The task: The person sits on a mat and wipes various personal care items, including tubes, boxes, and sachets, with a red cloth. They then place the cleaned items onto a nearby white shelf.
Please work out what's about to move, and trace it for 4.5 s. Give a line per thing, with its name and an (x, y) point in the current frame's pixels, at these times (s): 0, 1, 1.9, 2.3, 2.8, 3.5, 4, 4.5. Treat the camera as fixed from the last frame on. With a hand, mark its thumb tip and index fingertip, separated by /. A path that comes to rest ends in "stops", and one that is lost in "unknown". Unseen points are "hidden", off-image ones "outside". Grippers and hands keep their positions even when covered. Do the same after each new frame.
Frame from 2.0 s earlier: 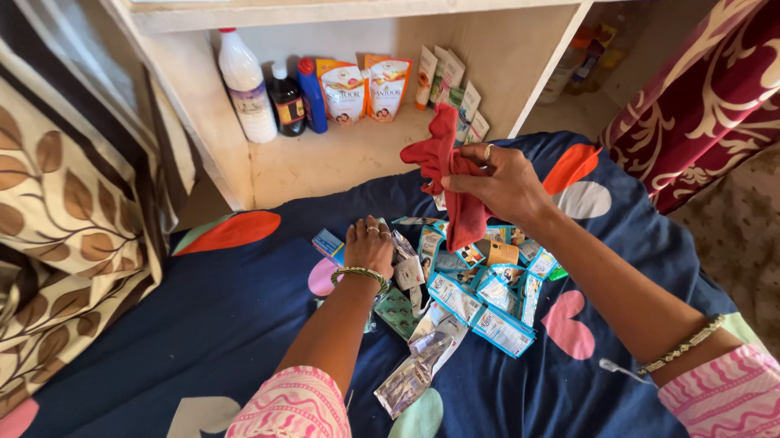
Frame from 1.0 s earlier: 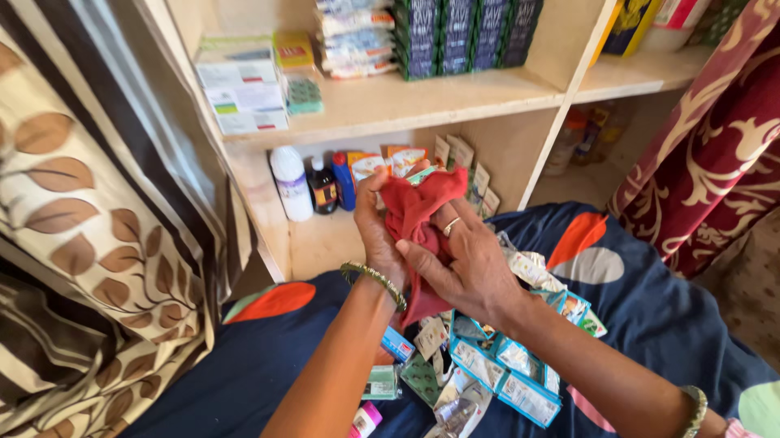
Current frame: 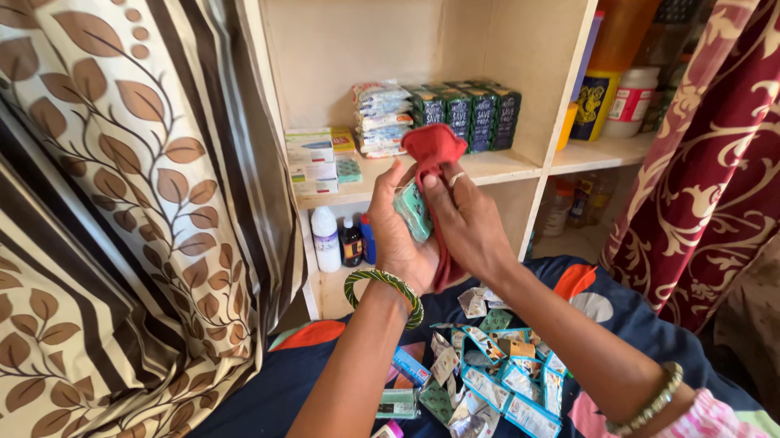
red cloth: (435, 158) (494, 187) (443, 236) (449, 205) (414, 217) (460, 217) (445, 354) (397, 339)
green patterned packet: (412, 211) (434, 172) (391, 128) (414, 161) (433, 148) (431, 216) (372, 201) (377, 187)
left hand: (388, 163)/(417, 162) (412, 136)/(412, 141) (369, 127)/(394, 137) (405, 129)/(433, 126) (407, 164)/(428, 150) (419, 182)/(434, 181) (347, 188)/(364, 189) (360, 189)/(366, 188)
right hand: (427, 172)/(429, 170) (470, 119)/(458, 134) (429, 218)/(419, 156) (436, 201)/(438, 140) (432, 232)/(421, 172) (458, 192)/(459, 166) (413, 245)/(422, 248) (390, 192)/(390, 191)

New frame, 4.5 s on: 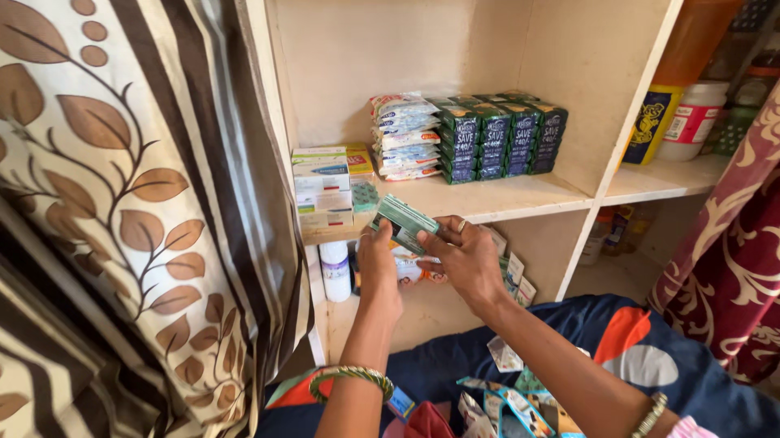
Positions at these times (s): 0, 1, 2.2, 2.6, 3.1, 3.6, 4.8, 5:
red cloth: (427, 422) hidden outside (500, 428) (485, 407) (457, 392) (511, 328) (547, 297)
green patterned packet: (405, 224) (363, 189) hidden hidden (363, 193) stops
green patterned packet: outside outside outside outside outside hidden (521, 351) (540, 343)
left hand: (382, 221)/(387, 218) (371, 241)/(340, 199) outside/(416, 403) outside (442, 437)/outside (448, 327)/(482, 323) (512, 303)/(543, 303) (531, 322)/(530, 321)
right hand: (420, 232)/(419, 228) (371, 208)/(361, 199) outside/(427, 422) (495, 411)/(497, 387) (487, 390)/(493, 368) (458, 368)/(464, 311) (541, 262)/(528, 253) (578, 221)/(572, 239)

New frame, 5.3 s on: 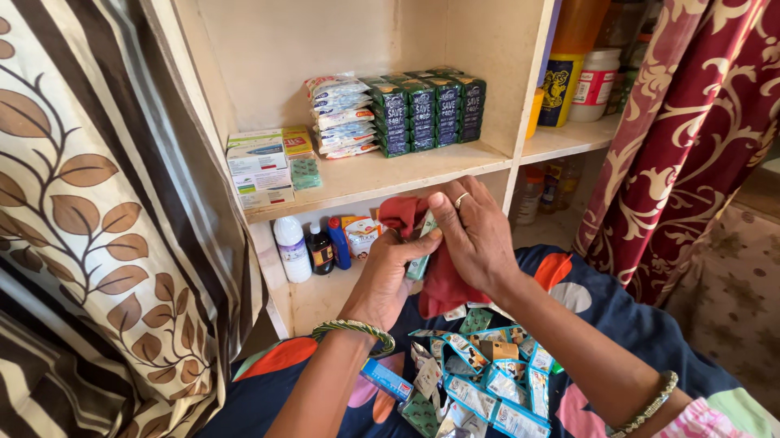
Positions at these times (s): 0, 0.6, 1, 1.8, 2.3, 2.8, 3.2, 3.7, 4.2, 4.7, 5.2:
red cloth: (433, 258) (462, 266) (397, 264) (446, 311) (388, 351) stops
green patterned packet: (422, 247) (408, 231) (382, 266) (369, 233) (359, 224) (331, 192) (340, 368) (340, 368) (376, 424) (386, 349) (382, 176)
small blue box: (386, 380) (386, 380) (386, 380) (386, 380) (386, 380) (386, 380) (386, 380) (365, 365) (350, 356) (371, 372) (367, 367)
left hand: (434, 235)/(438, 225) (417, 206)/(413, 209) (377, 225)/(390, 222) (325, 210)/(359, 207) (326, 203)/(352, 201) (319, 198)/(293, 169) (324, 229)/(317, 207) (355, 353)/(354, 341) (350, 374)/(351, 353) (348, 364)/(350, 342) (332, 233)/(312, 196)
right hand: (438, 200)/(436, 195) (453, 186)/(471, 217) (402, 273)/(390, 240) (420, 288)/(408, 272) (378, 231)/(374, 221) (366, 177)/(360, 174) (348, 230)/(348, 228) (372, 412)/(358, 375) outside/(373, 402) (402, 354)/(407, 336) (403, 176)/(403, 181)

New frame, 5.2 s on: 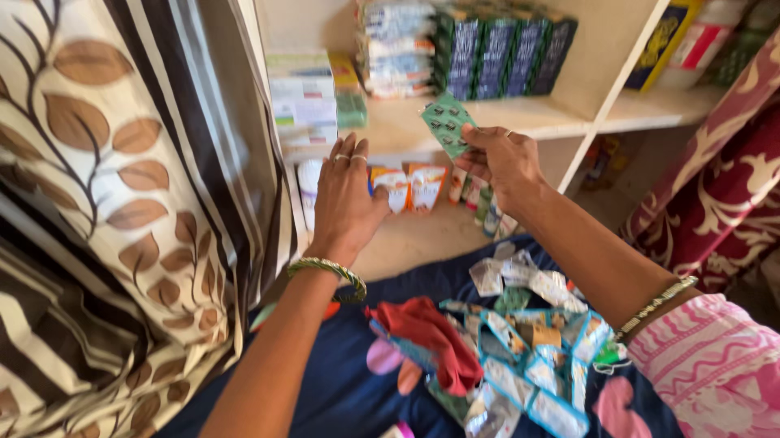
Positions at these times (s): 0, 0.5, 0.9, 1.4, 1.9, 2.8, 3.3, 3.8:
red cloth: (429, 341) (429, 341) (429, 341) (429, 341) (429, 341) (522, 312) (527, 322) (537, 255)
green patterned packet: (448, 125) (393, 97) (357, 99) (351, 97) (344, 102) stops
green patterned packet: (448, 402) (448, 402) (448, 402) (448, 402) (448, 402) (448, 402) (457, 402) (533, 264)
left hand: (378, 187)/(359, 141) (359, 171)/(338, 114) (351, 164)/(334, 105) (353, 168)/(335, 106) (414, 268)/(409, 215) (470, 354)/(454, 326) (429, 399)/(440, 380) (530, 288)/(497, 230)
right hand: (468, 130)/(465, 136) (412, 96)/(410, 97) (374, 96)/(374, 97) (356, 102)/(370, 101) (416, 222)/(421, 199) (525, 313)/(540, 299) (528, 318)/(545, 310) (533, 267)/(533, 249)

